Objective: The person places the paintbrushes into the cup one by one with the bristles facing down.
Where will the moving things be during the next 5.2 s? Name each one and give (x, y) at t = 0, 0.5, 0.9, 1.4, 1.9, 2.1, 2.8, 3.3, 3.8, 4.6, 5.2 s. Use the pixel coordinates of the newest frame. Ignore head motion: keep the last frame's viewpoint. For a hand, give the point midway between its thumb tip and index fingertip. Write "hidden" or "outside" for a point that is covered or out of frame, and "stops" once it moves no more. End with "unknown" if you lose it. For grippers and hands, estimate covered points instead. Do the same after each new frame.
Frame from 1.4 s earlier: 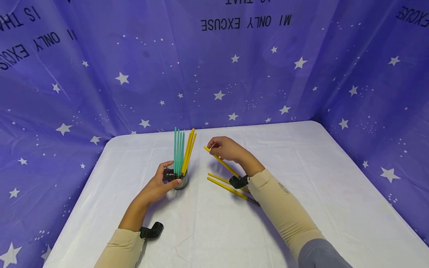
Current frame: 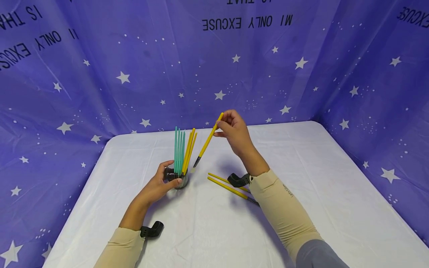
yellow paintbrush: (208, 140) (195, 150) (190, 155) (190, 157) stops
yellow paintbrush: (230, 183) (230, 183) (230, 183) (230, 183) (230, 183) (230, 183) (230, 183) (231, 184) (232, 182) (232, 176) (229, 165)
right hand: (218, 121) (204, 130) (196, 138) (191, 154) (200, 163) (203, 165) (212, 175) (212, 176) (213, 174) (213, 167) (214, 145)

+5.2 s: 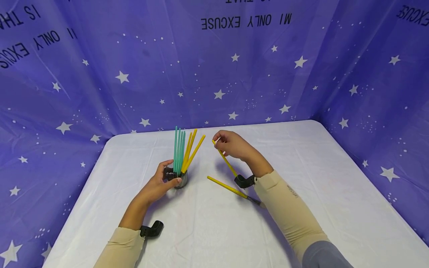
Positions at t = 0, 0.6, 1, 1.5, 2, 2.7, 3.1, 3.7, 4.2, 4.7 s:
yellow paintbrush: (229, 165) (218, 158) (209, 148) (197, 146) (190, 152) (186, 155) stops
right hand: (214, 145) (212, 131) (212, 123) (207, 124) (199, 133) (193, 142) (201, 137) (207, 159) (209, 179) (211, 181)

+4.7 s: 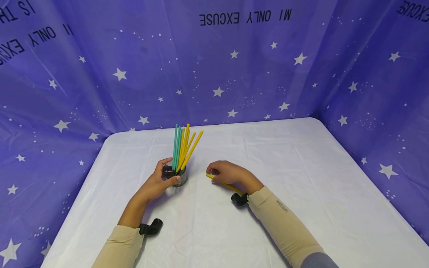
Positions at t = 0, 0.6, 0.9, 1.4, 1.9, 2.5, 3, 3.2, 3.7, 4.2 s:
yellow paintbrush: (232, 188) (232, 187) (232, 186) (228, 177) (223, 170) (209, 159) (198, 138) (193, 145) (187, 154) (188, 155)
right hand: (210, 179) (210, 178) (211, 176) (209, 164) (206, 155) (203, 133) (211, 117) (206, 123) (195, 137) (197, 157)

